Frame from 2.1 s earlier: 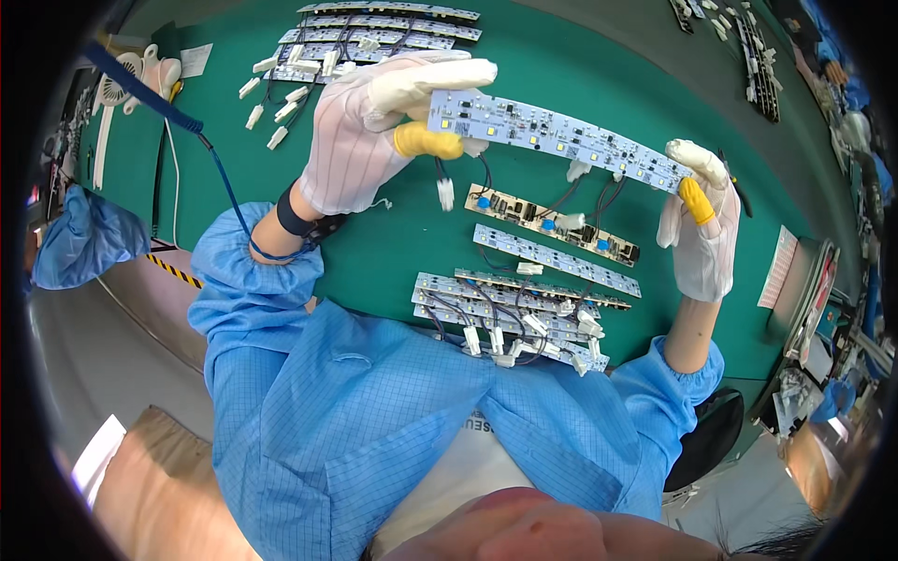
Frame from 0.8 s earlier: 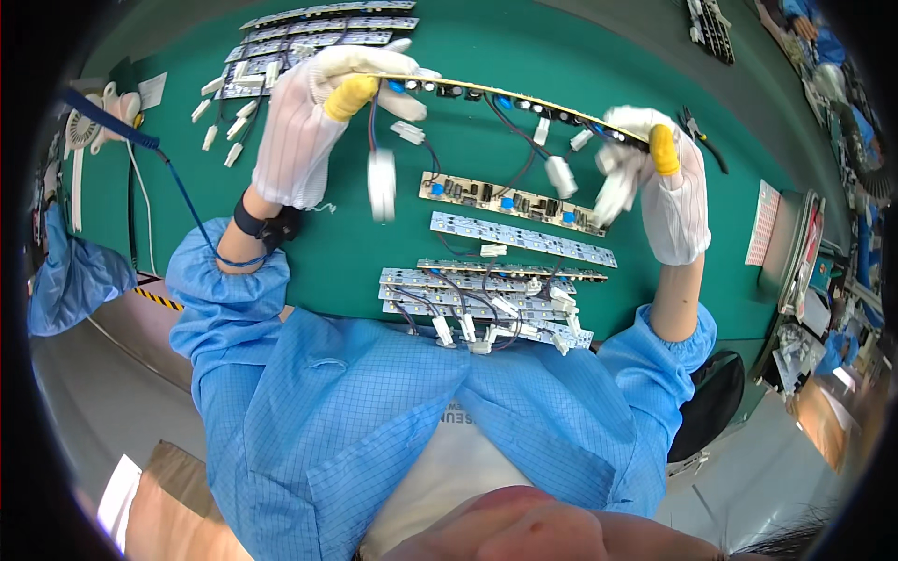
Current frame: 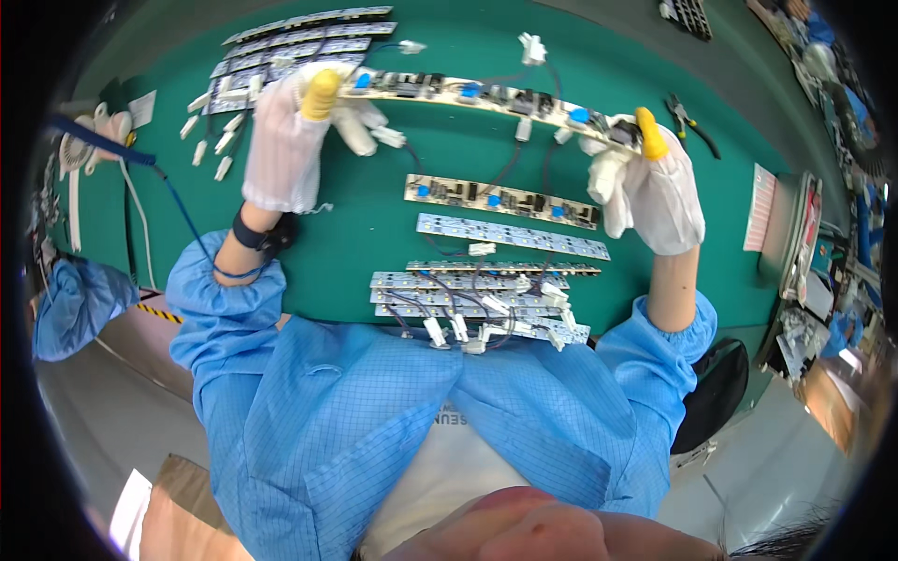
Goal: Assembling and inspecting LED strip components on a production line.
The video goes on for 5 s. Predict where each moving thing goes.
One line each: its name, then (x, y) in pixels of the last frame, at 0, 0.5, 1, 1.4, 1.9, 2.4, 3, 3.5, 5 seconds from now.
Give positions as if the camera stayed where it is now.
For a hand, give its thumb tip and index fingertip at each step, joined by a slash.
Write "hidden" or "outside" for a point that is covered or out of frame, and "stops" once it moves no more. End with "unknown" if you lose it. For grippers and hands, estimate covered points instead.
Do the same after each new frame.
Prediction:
long LED circuit board with wires: (488, 97) outside (300, 15) hidden hidden hidden hidden hidden hidden
bunch of long LED boards: (292, 53) (292, 53) (295, 53) outside outside stops
bunch of long LED boards: (688, 14) (688, 14) (688, 14) (688, 14) outside outside (505, 151) (506, 156) (498, 164)
short LED circuit board: hidden outside outside outside outside outside outside outside (542, 92)
left hand: (348, 103)/(353, 64) (224, 5)/outside (268, 111)/(257, 35) unknown
right hand: (656, 126)/(586, 128) (597, 131)/(572, 90) (624, 119)/(572, 86) (602, 104)/(573, 81) outside outside (554, 207)/(526, 167) (551, 217)/(527, 179) (581, 227)/(618, 136)

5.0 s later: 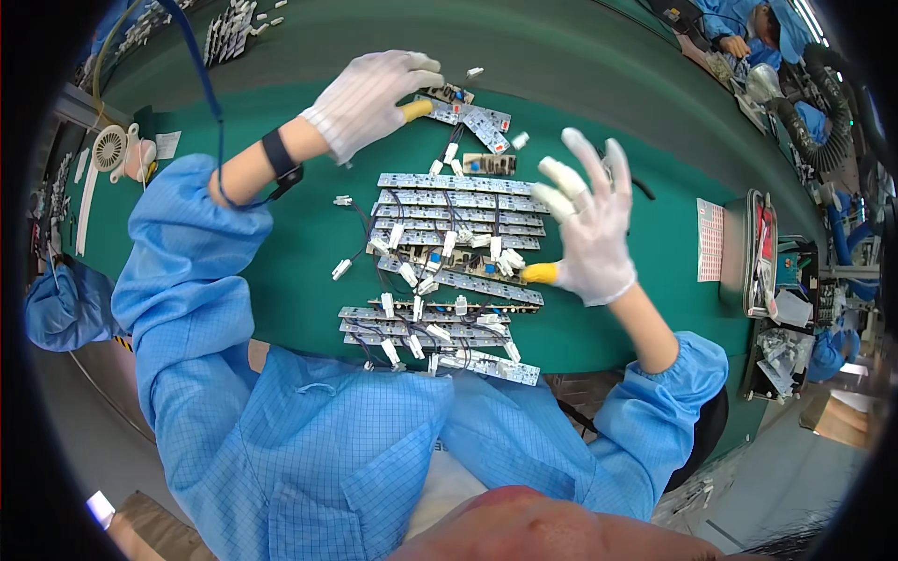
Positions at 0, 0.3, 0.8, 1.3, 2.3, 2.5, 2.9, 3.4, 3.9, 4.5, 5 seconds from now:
short LED circuit board: (484, 130) (484, 130) (437, 97) (403, 155) (384, 132) (379, 137) (389, 156) (386, 157) (338, 124) (355, 129) (363, 127)
short LED circuit board: (441, 109) (485, 117) stops
left hand: (423, 107)/(436, 85) (431, 217)/(443, 184) (410, 183)/(414, 164) (379, 202)/(418, 126) (379, 191)/(381, 187) (381, 198)/(378, 178) (374, 209)/(369, 190) (373, 208)/(365, 189) (346, 187)/(360, 152) (345, 159)/(364, 151) (348, 157)/(366, 147)
right hand: (517, 263)/(542, 185) (550, 142)/(548, 102) (446, 97)/(427, 64) (432, 134)/(439, 125) (411, 167)/(419, 98) (385, 174)/(408, 118) (392, 181)/(405, 115) (391, 192)/(404, 113) (518, 108)/(547, 57) (720, 202)/(726, 192) (732, 215)/(741, 199)

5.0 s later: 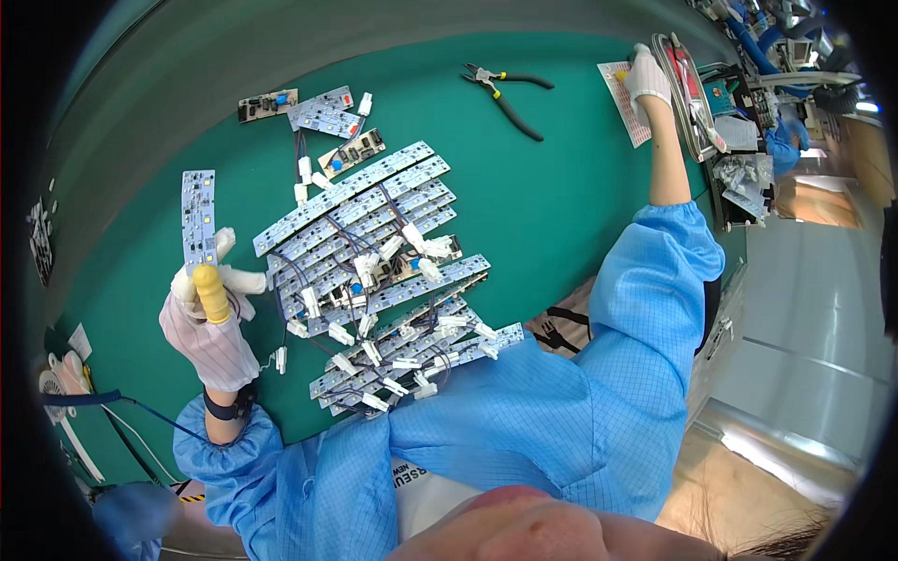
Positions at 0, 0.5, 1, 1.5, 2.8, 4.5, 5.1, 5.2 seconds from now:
short LED circuit board: (199, 220) (297, 239) (281, 236) (278, 241) (264, 219) (189, 226) stops
short LED circuit board: (323, 104) (323, 104) (323, 104) (323, 104) (323, 104) (295, 218) (293, 234) (301, 233)
left hand: (206, 267)/(216, 234) (271, 275)/(260, 239) (273, 281)/(238, 235) (270, 282)/(239, 237) (226, 246)/(216, 221) (276, 259)/(214, 193) (290, 260)/(237, 195) (293, 259)/(238, 200)
right hand: (631, 66)/(635, 48) (325, 252)/(277, 187) (294, 232)/(284, 191) (302, 240)/(285, 191) (286, 237)/(277, 181) (270, 222)/(200, 221) (284, 222)/(221, 215) (289, 221)/(226, 220)

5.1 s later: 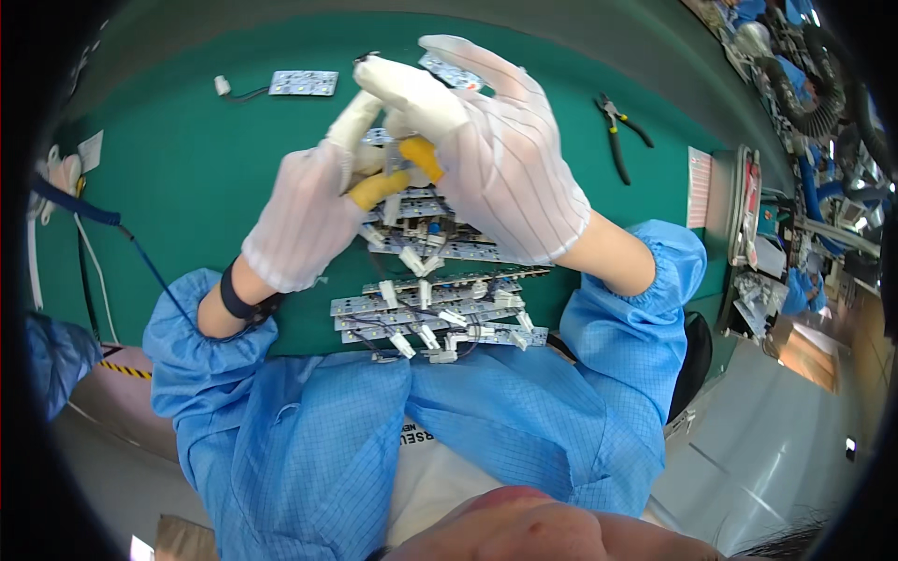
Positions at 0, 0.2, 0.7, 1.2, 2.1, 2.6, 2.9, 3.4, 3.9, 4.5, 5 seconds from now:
short LED circuit board: (396, 151) (393, 156) (394, 148) (377, 122) (375, 125) (413, 150) (422, 145) (418, 141) (419, 142) (413, 140) (403, 139)
left hand: (390, 172)/(377, 82) (391, 174)/(376, 87) (394, 176)/(383, 76) (357, 132)/(334, 74) (357, 139)/(329, 74) (400, 177)/(407, 97) (393, 181)/(393, 116) (389, 181)/(387, 112) (390, 183)/(387, 111) (384, 174)/(384, 108) (378, 169)/(372, 108)
right hand: (426, 133)/(387, 85) (429, 135)/(384, 93) (421, 144)/(402, 75) (680, 109)/(692, 87) (705, 144)/(722, 130) (464, 154)/(455, 91) (452, 150)/(441, 113) (462, 155)/(447, 106) (461, 160)/(447, 106) (460, 160)/(443, 107) (456, 162)/(440, 104)

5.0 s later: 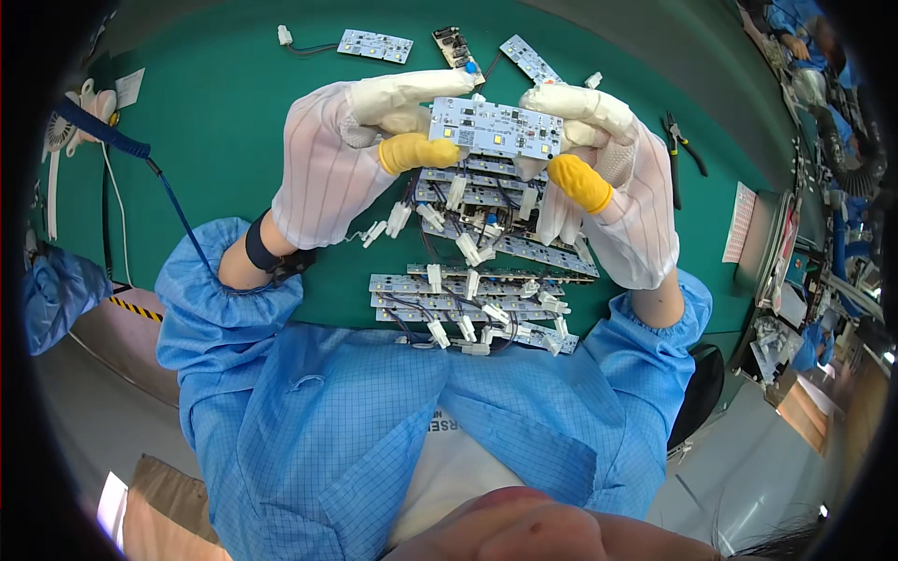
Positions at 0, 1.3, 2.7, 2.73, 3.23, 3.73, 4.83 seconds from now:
short LED circuit board: (495, 129) (455, 46) (377, 26) stops
short LED circuit board: (457, 53) (457, 53) (488, 119) (487, 120) (491, 143) (434, 123) (473, 133)
left hand: (459, 155)/(463, 89) (400, 56)/(416, 24) (462, 184)/(465, 102) (459, 182)/(461, 103) (442, 192)/(451, 129) (416, 167)/(409, 98) (445, 159)/(453, 97)
right hand: (559, 169)/(537, 101) (579, 132)/(559, 58) (531, 126)/(598, 26) (537, 122)/(608, 25) (547, 128)/(580, 73) (723, 120)/(738, 86) (629, 148)/(628, 69)

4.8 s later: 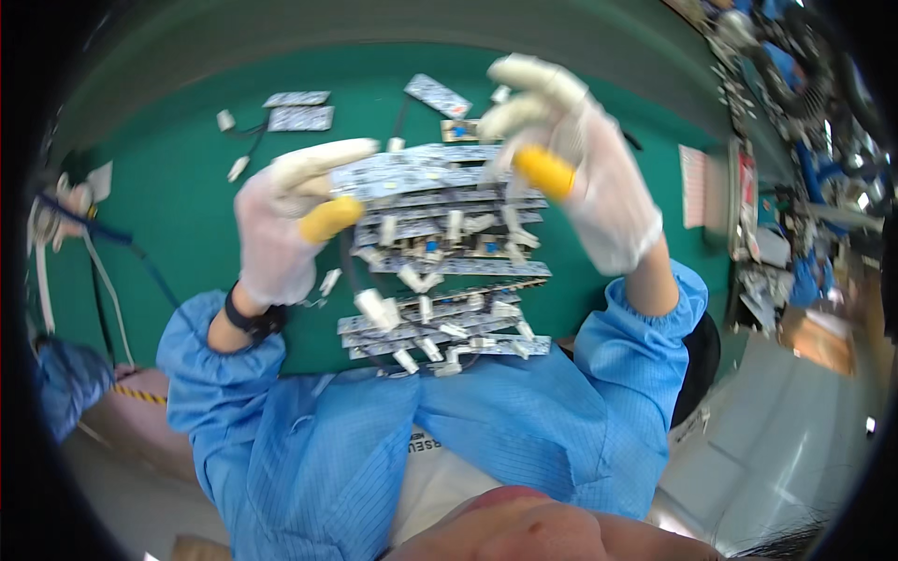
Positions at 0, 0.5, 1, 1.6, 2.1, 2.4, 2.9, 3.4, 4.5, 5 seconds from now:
short LED circuit board: (390, 174) (415, 168) (409, 167) (409, 168) (418, 168) (407, 166) (410, 161) (400, 146) (282, 99) (282, 99)
short LED circuit board: (438, 97) (438, 97) (438, 97) (438, 97) (438, 97) (438, 97) (438, 97) (438, 97) (382, 131) (369, 125)
left hand: (364, 204)/(364, 148) (384, 210)/(374, 145) (373, 201)/(365, 145) (369, 202)/(354, 148) (384, 199)/(374, 141) (378, 202)/(370, 135) (367, 201)/(355, 159) (353, 156)/(358, 127) (332, 148)/(357, 111) (343, 161)/(338, 109)
right hand: (522, 146)/(512, 74) (455, 175)/(444, 134) (449, 190)/(440, 130) (449, 188)/(436, 131) (454, 184)/(443, 125) (446, 190)/(434, 129) (450, 174)/(438, 131) (448, 166)/(427, 121) (391, 171)/outside (393, 146)/(400, 27)

